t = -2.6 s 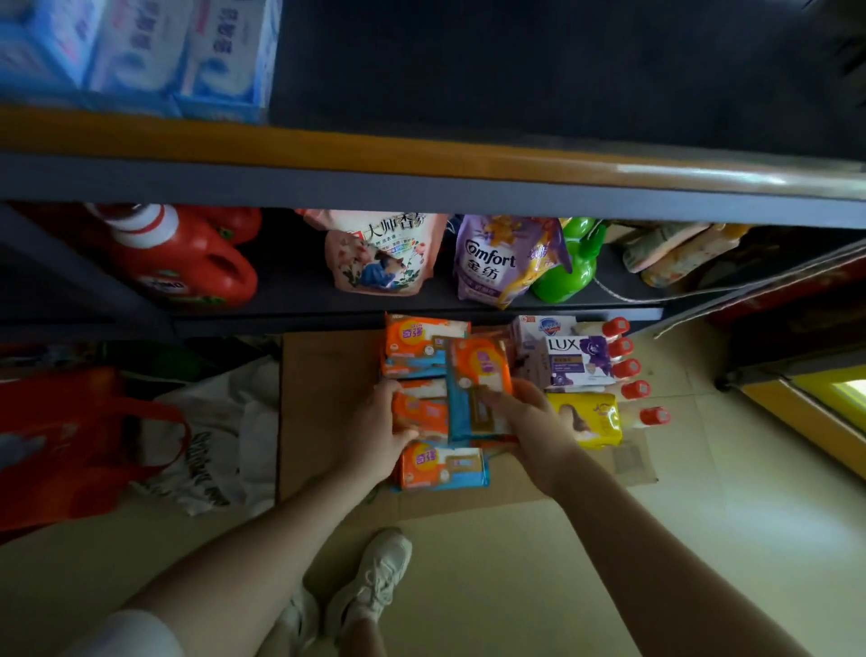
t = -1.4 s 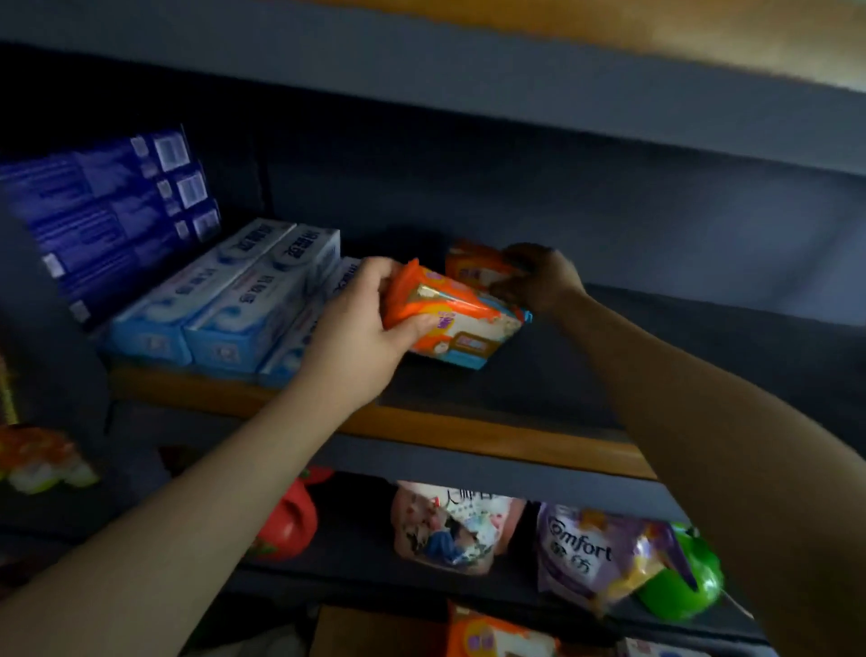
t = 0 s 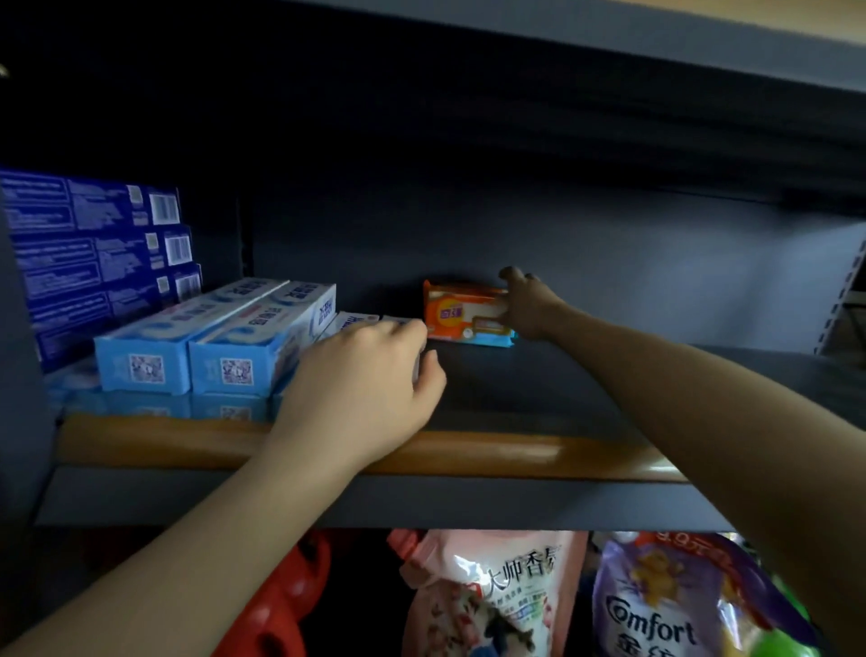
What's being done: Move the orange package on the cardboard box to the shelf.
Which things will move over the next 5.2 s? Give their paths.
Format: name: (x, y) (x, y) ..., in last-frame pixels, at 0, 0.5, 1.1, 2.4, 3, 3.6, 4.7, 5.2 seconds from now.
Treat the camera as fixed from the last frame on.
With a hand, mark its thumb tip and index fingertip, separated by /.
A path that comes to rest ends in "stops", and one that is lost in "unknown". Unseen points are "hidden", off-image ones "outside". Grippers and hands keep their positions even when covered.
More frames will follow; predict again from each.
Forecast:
orange and blue soap package: (468, 314) (468, 314) (479, 338) (479, 338) hidden hidden hidden hidden
orange and blue soap package: outside outside outside outside (591, 300) (497, 323) (478, 307) hidden
orange and blue soap package: hidden hidden hidden outside (428, 324) (428, 337) (500, 341) (475, 334)
left hand: (431, 350)/(412, 367) (430, 353)/(417, 368) (449, 396)/(460, 385) outside (431, 309)/(369, 251) (432, 334)/(376, 235) (442, 367)/(392, 391) (436, 366)/(394, 392)
right hand: (506, 308)/(508, 274) (493, 313)/(494, 287) (567, 649)/(548, 621) outside (583, 319)/(591, 276) (484, 320)/(477, 290) (504, 347)/(509, 282) (478, 337)/(483, 288)

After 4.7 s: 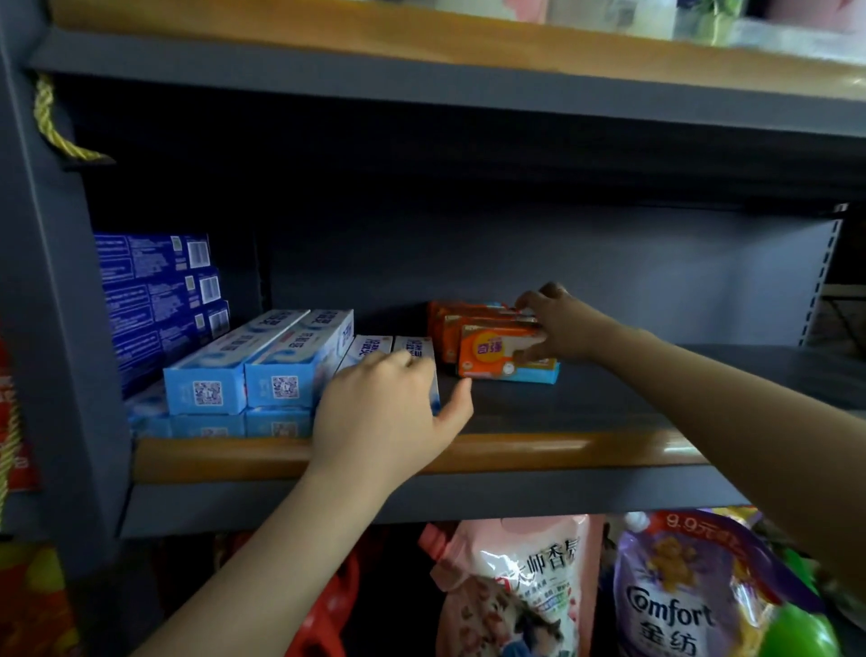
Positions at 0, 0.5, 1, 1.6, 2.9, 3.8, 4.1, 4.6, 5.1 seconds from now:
orange and blue soap package: (507, 352) (483, 347) (483, 343) (483, 343) (483, 343) (484, 346) (481, 349) (479, 348) (465, 347)
light blue toothpaste box: (415, 355) (415, 355) (414, 371) (412, 390) (347, 364) (357, 320) stops
left hand: (463, 376)/(418, 401) (457, 375)/(420, 401) (443, 394)/(432, 383) (330, 446)/(330, 388) (297, 371)/(304, 341) (403, 344)/(391, 360) (404, 360)/(372, 368) (399, 362)/(378, 354) (386, 359)/(365, 337)
right hand: (512, 357)/(511, 298) (487, 350)/(487, 304) (532, 377)/(511, 373) (395, 385)/(411, 384) (343, 395)/(354, 332) (495, 298)/(493, 313) (490, 311)/(487, 320) (484, 308)/(482, 319) (490, 299)/(488, 317)

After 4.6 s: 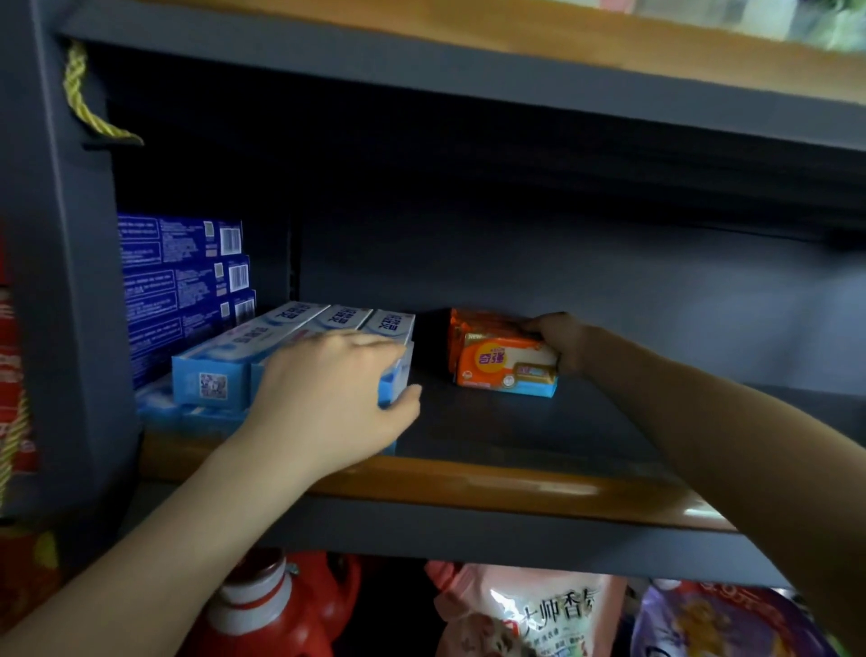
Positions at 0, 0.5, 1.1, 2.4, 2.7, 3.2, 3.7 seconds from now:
orange and blue soap package: (507, 364) (493, 363) (481, 360) (481, 360) (481, 360) (481, 360) hidden
orange and blue soap package: hidden hidden hidden outside outside (669, 392) (640, 393)
orange and blue soap package: hidden hidden hidden outside outside (554, 601) (517, 362)
left hand: (424, 381)/(402, 365) (410, 377)/(390, 347) (403, 389)/(410, 365) outside outside (531, 607)/(483, 496) (517, 341)/(496, 299)
right hand: (517, 323)/(513, 334) (525, 315)/(521, 334) (557, 347)/(557, 338) outside outside (682, 433)/(698, 333) (636, 396)/(635, 346)

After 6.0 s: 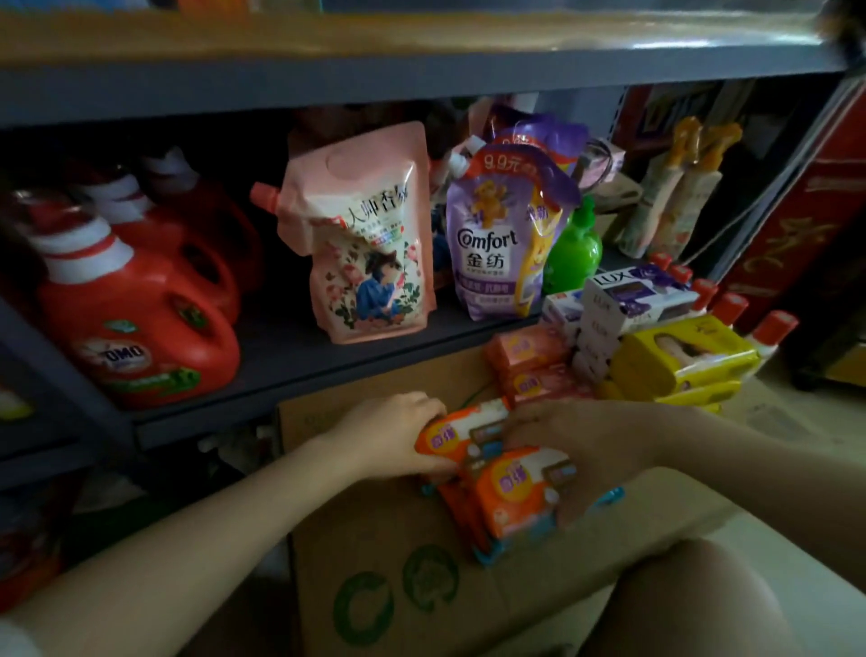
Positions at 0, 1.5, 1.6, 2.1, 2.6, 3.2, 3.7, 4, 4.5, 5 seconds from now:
orange and blue soap package: (534, 488) outside outside outside outside outside outside outside outside hidden
orange and blue soap package: (464, 432) outside outside outside hidden hidden hidden hidden hidden hidden
orange and blue soap package: hidden hidden hidden hidden hidden (524, 451) (517, 518) (476, 415) outside outside
left hand: (464, 460)/(453, 408) outside outside outside outside outside (388, 340)/(398, 325) (354, 250)/(366, 239) outside outside
right hand: (535, 501)/(497, 438) outside outside outside outside (459, 301)/(436, 297) (513, 498)/(489, 456) (482, 441)/(459, 377) outside outside

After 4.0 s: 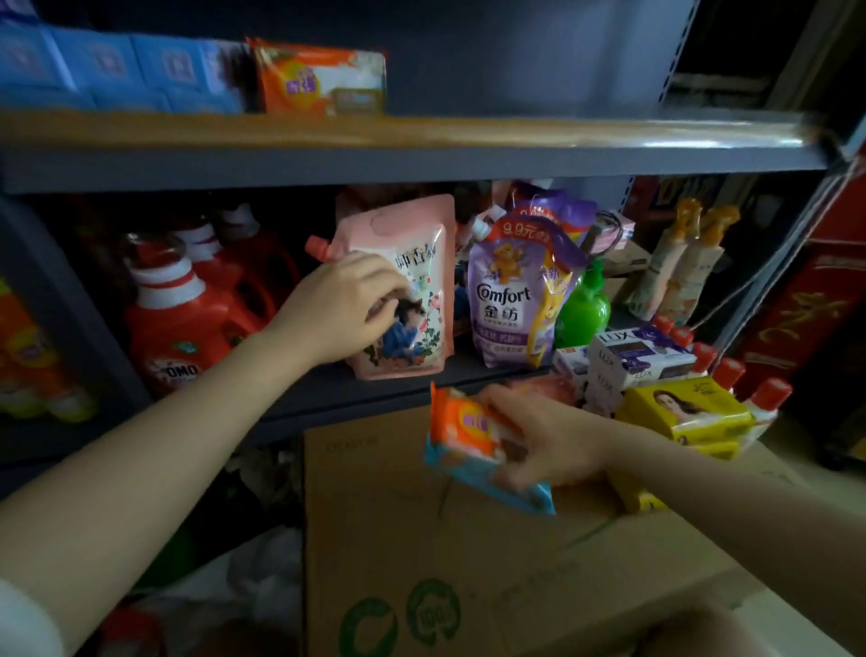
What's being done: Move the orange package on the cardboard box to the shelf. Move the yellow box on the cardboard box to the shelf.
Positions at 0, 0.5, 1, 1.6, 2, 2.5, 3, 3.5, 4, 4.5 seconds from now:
orange and blue soap package: (484, 447) (424, 49) (324, 58) (333, 91) (321, 88) (340, 90) stops
yellow soap box: (686, 410) (686, 410) hidden hidden hidden hidden (707, 406) (743, 353) (705, 273) (588, 31)
yellow soap box: (681, 452) (681, 452) (681, 452) (681, 452) (681, 452) (681, 452) (681, 452) (684, 431) (659, 442) (567, 111)
left hand: (391, 299)/(401, 290) (288, 55)/(299, 30) (262, 62)/(281, 57) (265, 12)/(294, 29) (307, 74)/(313, 25) (414, 185)/(438, 163) (597, 363)/(595, 352) (709, 460)/(644, 400) (662, 470)/(624, 398) (569, 157)/(512, 82)
right hand: (489, 476)/(472, 416) (409, 104)/(429, 31) (332, 80)/(291, 2) (356, 83)/(393, 24) (356, 98)/(379, 96) (522, 218)/(516, 207) (712, 425)/(666, 379) (748, 382)/(691, 324) (703, 291)/(659, 253) (568, 74)/(569, 11)

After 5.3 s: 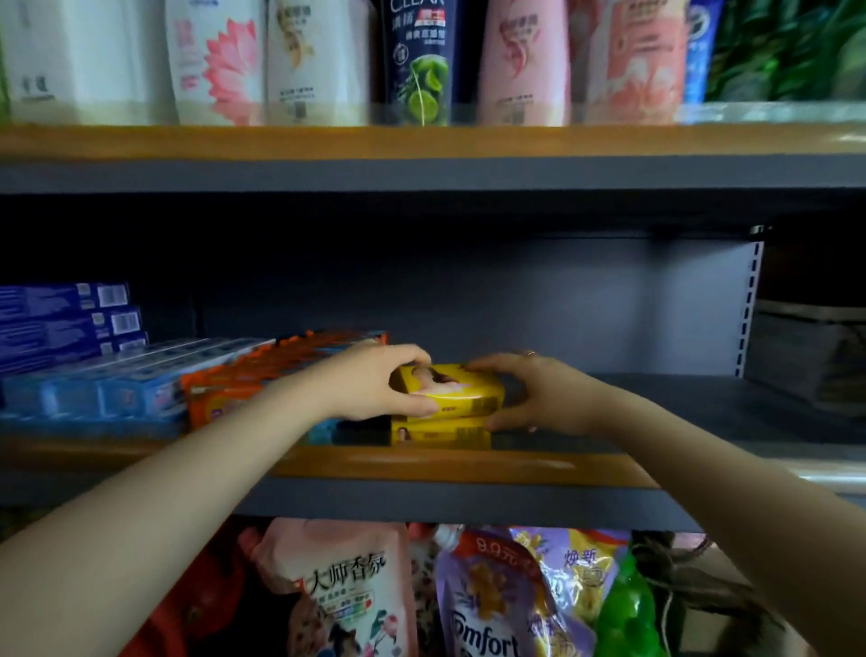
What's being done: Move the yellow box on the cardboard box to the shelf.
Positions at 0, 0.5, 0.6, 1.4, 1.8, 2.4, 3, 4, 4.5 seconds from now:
yellow soap box: (441, 432) (426, 418) (423, 408) (413, 374) (413, 374) (413, 374) (413, 374) (413, 374) hidden
yellow soap box: (451, 390) (420, 386) (416, 378) (412, 350) stops
yellow soap box: hidden hidden hidden hidden hidden outside outside (569, 582) (431, 394)
yellow soap box: outside outside outside outside outside outside outside outside (293, 380)
left hand: (439, 401)/(436, 354) (395, 363)/(406, 339) (385, 347)/(390, 329) (392, 331)/(386, 328) (480, 524)/(474, 504) outside outside outside (299, 375)/(290, 335)
right hand: (480, 415)/(461, 351) (434, 419)/(429, 363) (429, 408)/(427, 354) (441, 344)/(436, 324) (521, 537)/(520, 517) outside outside outside/(532, 516) (415, 414)/(413, 360)

